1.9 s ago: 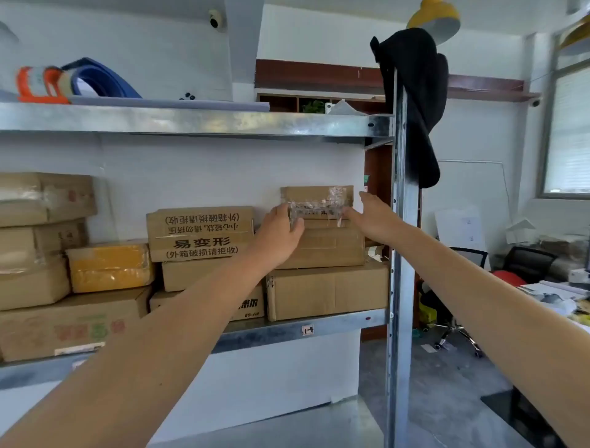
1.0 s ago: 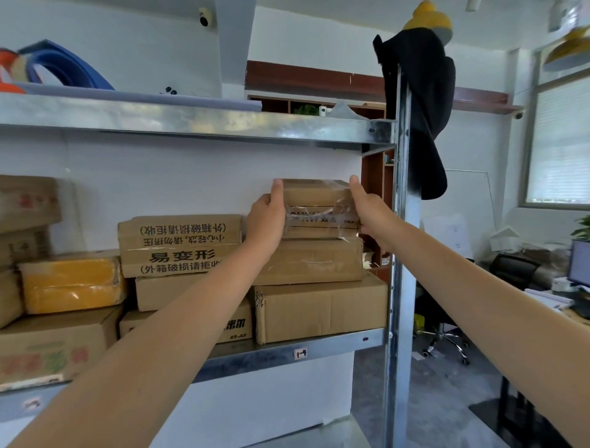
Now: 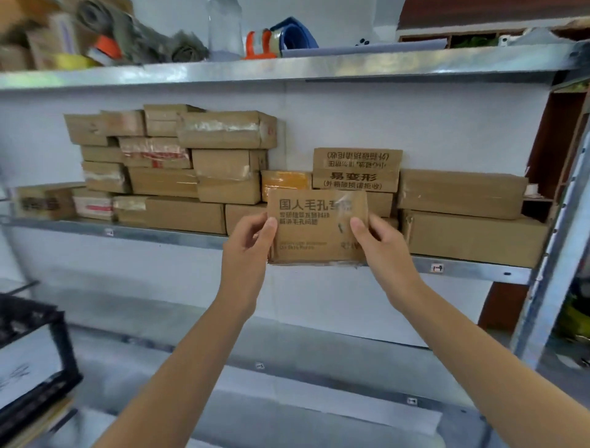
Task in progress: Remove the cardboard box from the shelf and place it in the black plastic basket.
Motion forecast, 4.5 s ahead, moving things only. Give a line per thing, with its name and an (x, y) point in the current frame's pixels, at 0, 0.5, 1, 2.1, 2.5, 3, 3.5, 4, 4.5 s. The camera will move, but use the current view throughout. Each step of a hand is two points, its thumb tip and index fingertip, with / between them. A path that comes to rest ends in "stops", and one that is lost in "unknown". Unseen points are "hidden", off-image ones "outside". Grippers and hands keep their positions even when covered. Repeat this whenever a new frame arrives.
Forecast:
small taped cardboard box with blue note: (318, 226) (223, 265) (167, 276) outside outside outside outside outside outside
left hand: (269, 220)/(279, 218) (170, 266)/(175, 252) (94, 293)/(102, 309) outside outside outside outside outside outside
right hand: (354, 218)/(343, 212) (262, 242)/(260, 249) (215, 238)/(211, 261) outside outside outside outside outside outside

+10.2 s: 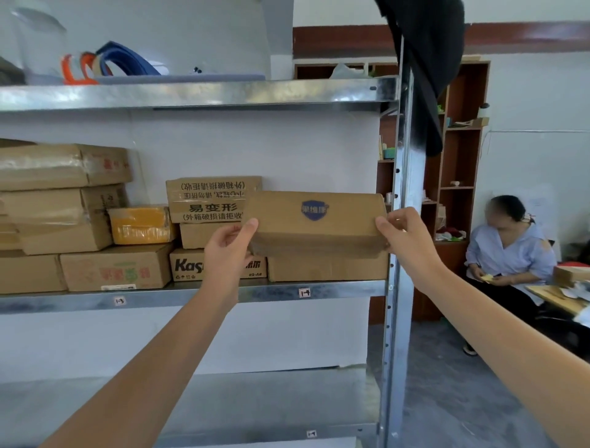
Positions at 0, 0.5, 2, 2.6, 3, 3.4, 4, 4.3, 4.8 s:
long cardboard box with blue shield logo and blue note: (316, 224) (284, 227) (160, 246) outside outside hidden hidden hidden hidden
left hand: (254, 220)/(247, 225) (218, 241)/(222, 227) (77, 233)/(68, 245) outside unknown
right hand: (378, 215)/(383, 217) (349, 210)/(346, 219) (203, 232)/(233, 221) outside outside unknown

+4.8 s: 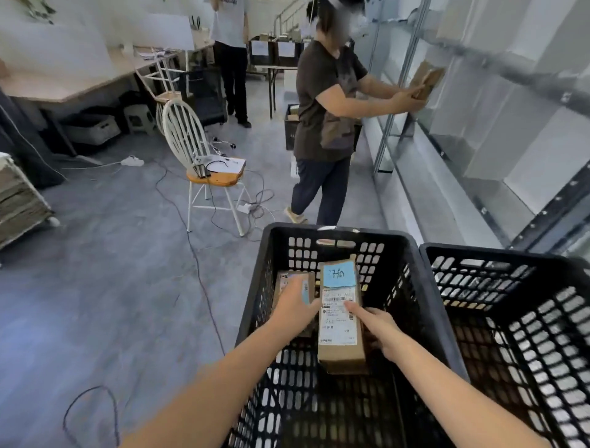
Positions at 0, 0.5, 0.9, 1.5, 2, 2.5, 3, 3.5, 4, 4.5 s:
long cardboard box with blue shield logo and blue note: (340, 314) (332, 320) (331, 326) (339, 352) stops
left hand: (322, 301)/(308, 274) (320, 303)/(315, 279) (319, 300)/(317, 277) (455, 294)/(447, 242) unknown
right hand: (342, 304)/(350, 313) (334, 317)/(347, 308) (341, 300)/(350, 296) (489, 313)/(513, 275) unknown

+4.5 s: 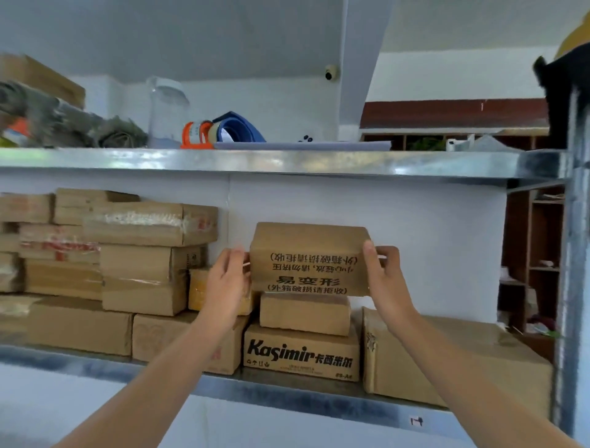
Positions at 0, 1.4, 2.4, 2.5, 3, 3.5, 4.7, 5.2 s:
cardboard box with black Chinese warning print and green note: (310, 260) (187, 360) outside outside outside outside hidden hidden
left hand: (240, 248)/(252, 252) (115, 352)/(121, 355) outside outside outside unknown
right hand: (369, 243)/(369, 248) (243, 366)/(274, 320) outside outside outside outside unknown

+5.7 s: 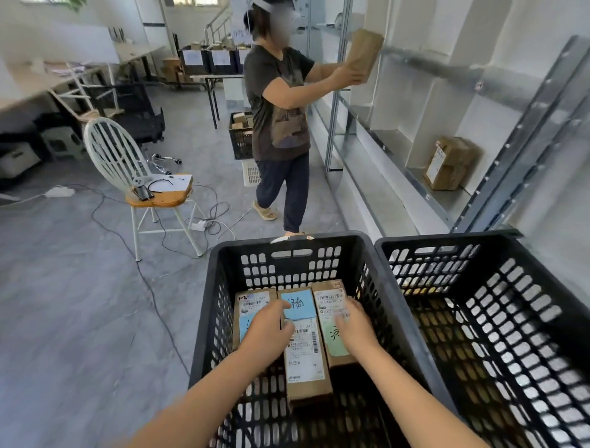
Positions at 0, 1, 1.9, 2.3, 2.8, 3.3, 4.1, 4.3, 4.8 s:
cardboard box with black Chinese warning print and green note: (335, 321) (383, 427) hidden hidden hidden hidden hidden hidden hidden
left hand: (289, 320)/(290, 302) outside unknown
right hand: (338, 315)/(334, 297) outside unknown

